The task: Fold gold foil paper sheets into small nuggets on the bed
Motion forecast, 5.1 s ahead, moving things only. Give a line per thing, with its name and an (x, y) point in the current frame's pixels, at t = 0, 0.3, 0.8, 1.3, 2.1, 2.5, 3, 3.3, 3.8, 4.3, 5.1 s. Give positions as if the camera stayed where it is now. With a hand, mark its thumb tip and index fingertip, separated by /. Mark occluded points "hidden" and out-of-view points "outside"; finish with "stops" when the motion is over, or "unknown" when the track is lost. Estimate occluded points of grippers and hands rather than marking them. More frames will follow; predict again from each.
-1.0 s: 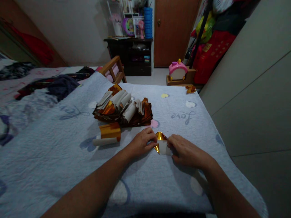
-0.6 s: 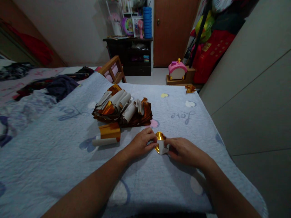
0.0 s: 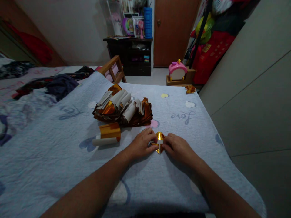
left hand: (158, 146)/(156, 145) (158, 146)/(156, 145) (158, 146)/(159, 146) (158, 147)/(158, 148) (162, 154)/(158, 148) (162, 155)/(158, 148) (161, 152)/(157, 149) (158, 151)/(158, 151) (152, 148)/(157, 148) (156, 146)/(160, 146) (151, 139)/(154, 140)
right hand: (164, 145)/(163, 147) (163, 144)/(162, 145) (163, 144)/(163, 145) (162, 144)/(162, 146) (164, 145)/(167, 142) (171, 142)/(172, 139) (166, 148)/(161, 146) (165, 147)/(159, 148) (167, 148)/(159, 147) (164, 146)/(159, 146) (156, 150)/(157, 141)

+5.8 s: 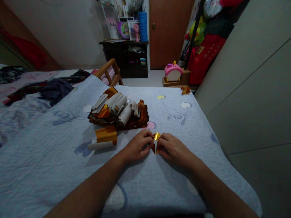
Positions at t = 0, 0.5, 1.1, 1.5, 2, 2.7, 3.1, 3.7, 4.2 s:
gold foil paper sheet with grey back: (156, 143) (156, 143) (156, 139) stops
left hand: (149, 146)/(153, 149) (151, 150)/(155, 147) (153, 143)/(154, 144) (151, 141)/(154, 138) (152, 140)/(152, 140) (151, 136)/(150, 140) stops
right hand: (160, 150)/(156, 148) (160, 148)/(153, 147) (163, 146)/(159, 146) (160, 142)/(159, 144) (161, 139)/(160, 141) (161, 134)/(160, 137) stops

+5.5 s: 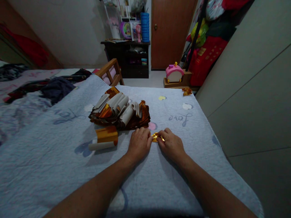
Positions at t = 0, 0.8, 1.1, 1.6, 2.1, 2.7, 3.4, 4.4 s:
left hand: (151, 136)/(149, 138) (151, 137)/(149, 137) (150, 137)/(150, 137) (153, 141)/(157, 139) (155, 139)/(157, 136) (157, 139)/(158, 137) (156, 141)/(159, 139) (150, 141)/(156, 132)
right hand: (158, 137)/(158, 138) (163, 139)/(162, 128) (169, 138)/(164, 128) (163, 141)/(159, 138) (164, 139)/(160, 141) (158, 142)/(157, 145) (158, 142)/(157, 144) (162, 141)/(161, 138)

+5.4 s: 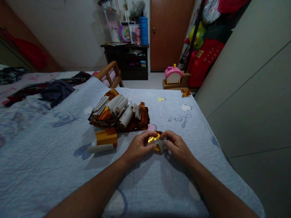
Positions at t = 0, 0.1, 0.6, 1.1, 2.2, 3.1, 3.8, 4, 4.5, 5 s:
gold foil paper sheet with grey back: (156, 142) (156, 142) (157, 141) (157, 139) (156, 138) (153, 136) (155, 136) (159, 142) (157, 139) (158, 137)
left hand: (158, 146)/(158, 136) (158, 145)/(158, 135) (156, 141)/(155, 132) (157, 140)/(153, 132) (158, 144)/(156, 131) (148, 130)/(150, 128) (155, 140)/(152, 133) (156, 142)/(153, 135) (156, 141)/(149, 126) (153, 137)/(146, 127)
right hand: (166, 143)/(161, 141) (164, 143)/(161, 143) (165, 144)/(163, 141) (160, 144)/(161, 137) (162, 144)/(153, 138) (161, 143)/(154, 139) (162, 143)/(156, 135) (165, 139)/(162, 136) (164, 136)/(162, 134) (165, 135)/(164, 133)

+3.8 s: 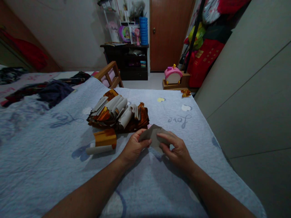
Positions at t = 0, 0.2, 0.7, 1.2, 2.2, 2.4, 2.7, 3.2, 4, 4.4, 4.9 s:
gold foil paper sheet with grey back: (155, 137) (159, 143) (156, 140) (158, 138) (158, 138) (158, 138) (158, 138) (159, 140) (159, 145) (159, 143) (158, 146)
left hand: (154, 141)/(151, 134) (155, 143)/(152, 136) (155, 142)/(148, 127) (152, 138)/(146, 128) (154, 141)/(152, 134) (154, 142)/(152, 133) (153, 141)/(151, 132) (153, 139)/(149, 127) (156, 142)/(155, 139) (156, 142)/(155, 139) (156, 140)/(150, 138)
right hand: (162, 144)/(156, 136) (165, 140)/(161, 137) (164, 137)/(162, 135) (165, 136)/(163, 134) (165, 138)/(164, 138) (165, 138)/(165, 138) (165, 137)/(166, 134) (164, 136)/(164, 136) (163, 139)/(163, 137) (161, 141)/(162, 138) (161, 138)/(166, 139)

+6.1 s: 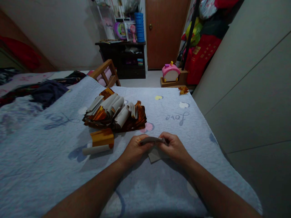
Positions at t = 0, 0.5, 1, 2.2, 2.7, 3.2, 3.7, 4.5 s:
left hand: (155, 144)/(155, 145) (156, 144)/(156, 142) (155, 143)/(155, 141) (157, 144)/(158, 141) (157, 142)/(158, 139) (154, 142)/(155, 140) stops
right hand: (157, 143)/(159, 146) (157, 142)/(159, 146) (159, 142)/(159, 145) (154, 142)/(157, 144) (155, 141)/(154, 141) (161, 138)/(164, 141) (163, 137)/(163, 140) (159, 137)/(161, 138)

